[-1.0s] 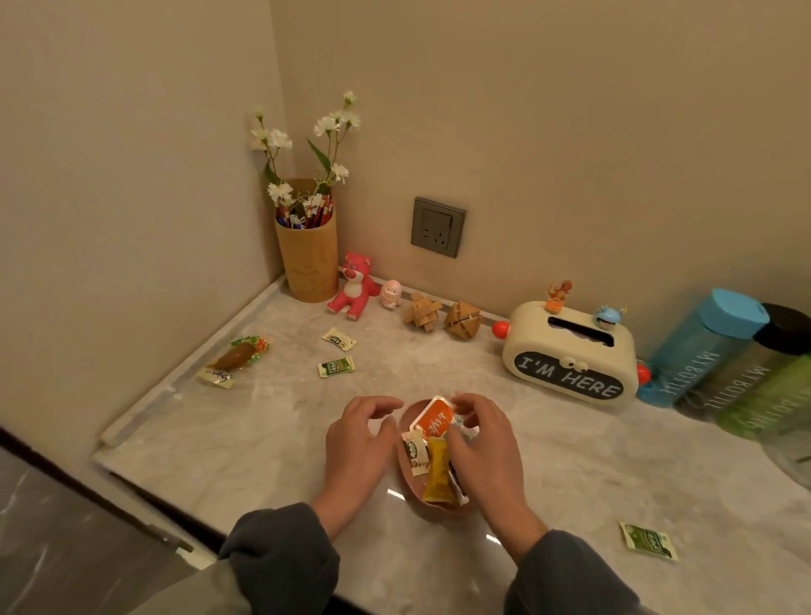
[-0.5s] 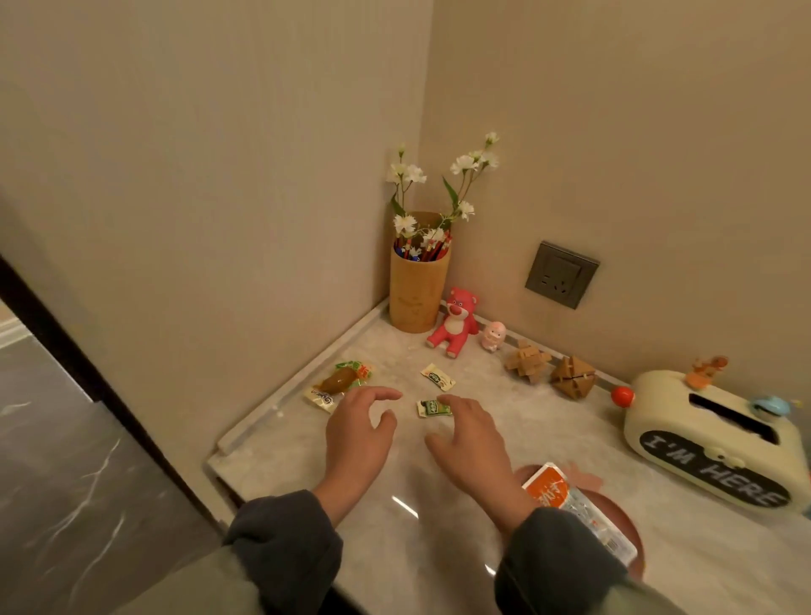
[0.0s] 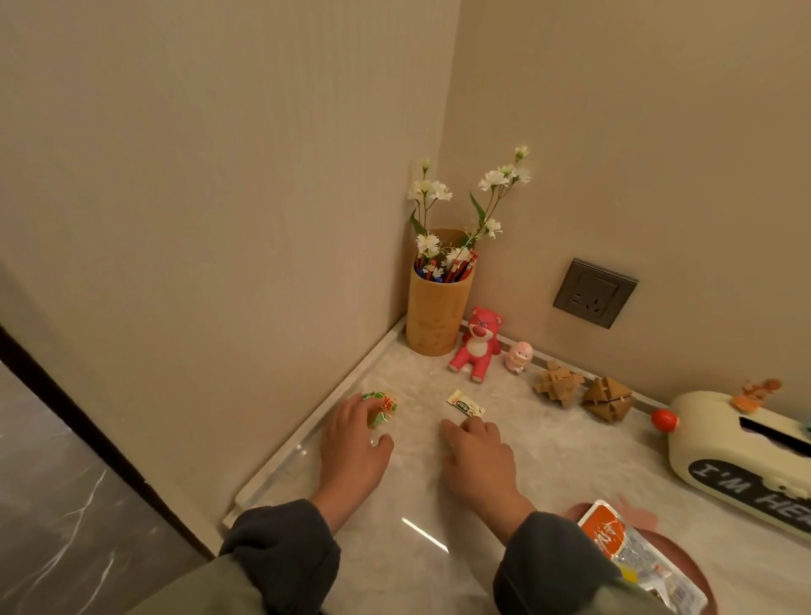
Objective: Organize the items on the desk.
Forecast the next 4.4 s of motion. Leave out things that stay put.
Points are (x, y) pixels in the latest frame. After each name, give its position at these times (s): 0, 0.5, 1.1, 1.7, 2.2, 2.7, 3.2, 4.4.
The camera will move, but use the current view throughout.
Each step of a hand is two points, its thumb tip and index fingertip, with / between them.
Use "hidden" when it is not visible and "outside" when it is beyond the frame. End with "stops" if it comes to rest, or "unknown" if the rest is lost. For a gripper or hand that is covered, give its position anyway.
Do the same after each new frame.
brown snack in orange-green wrapper: (370, 410) (388, 430) (488, 462) (606, 556) stops
green and cream candy packet: (463, 442) (456, 441) (555, 486) outside outside hidden hidden outside
cream and green candy packet: (465, 404) (465, 404) (465, 404) (465, 404) (465, 404) (465, 404) (478, 423) outside
left hand: (389, 434)/(381, 400) (395, 445)/(385, 400) (493, 479)/(489, 432) (637, 589)/(611, 525) (588, 536)/(573, 505) (488, 435)/(491, 404) (481, 416)/(488, 398) outside
right hand: (447, 447)/(441, 419) (454, 439)/(443, 433) (560, 480)/(544, 449) (686, 592)/(698, 572) (654, 544)/(657, 527) (542, 459)/(540, 436) (525, 438)/(529, 414) outside

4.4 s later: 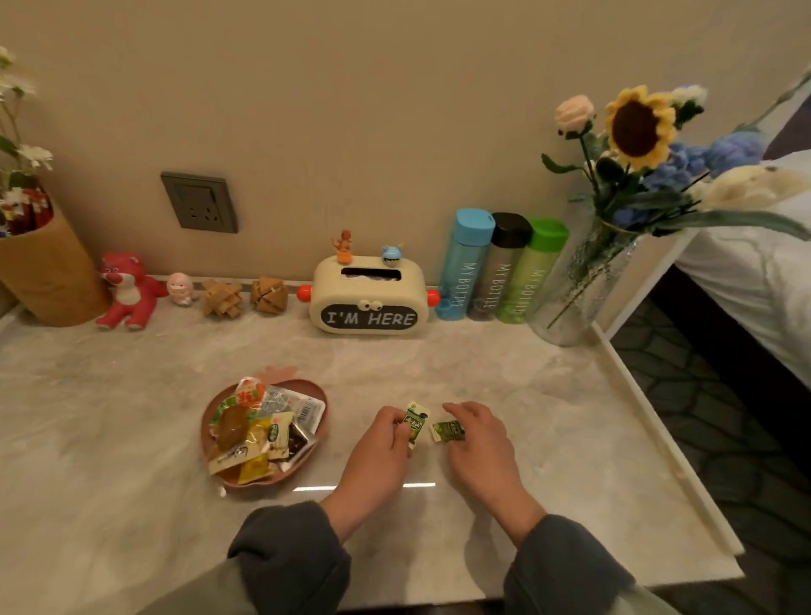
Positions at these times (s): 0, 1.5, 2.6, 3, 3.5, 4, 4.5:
pink plate of snacks: (265, 430) (265, 430) (302, 423) (419, 406) (540, 388) (537, 365) (533, 361)
brown snack in orange-green wrapper: (234, 418) (234, 418) (270, 388) (386, 373) (517, 361) (515, 342) (514, 337)
green and cream candy packet: (280, 435) (280, 435) (302, 427) (424, 412) (557, 393) (553, 370) (549, 367)
cream and green candy packet: (414, 422) (276, 391) (306, 395) (416, 381) (536, 367) (531, 350) (529, 347)
green candy packet: (447, 431) (307, 391) (329, 397) (441, 381) (562, 366) (553, 347) (551, 345)
left hand: (404, 421)/(413, 422) (266, 395)/(262, 394) (283, 396)/(264, 365) (392, 383)/(375, 349) (524, 369)/(494, 339) (520, 349)/(483, 323) (517, 348)/(481, 321)
right hand: (454, 440)/(443, 405) (315, 386)/(311, 397) (346, 402)/(342, 399) (449, 394)/(448, 384) (561, 382)/(558, 374) (560, 363)/(549, 351) (554, 362)/(548, 348)

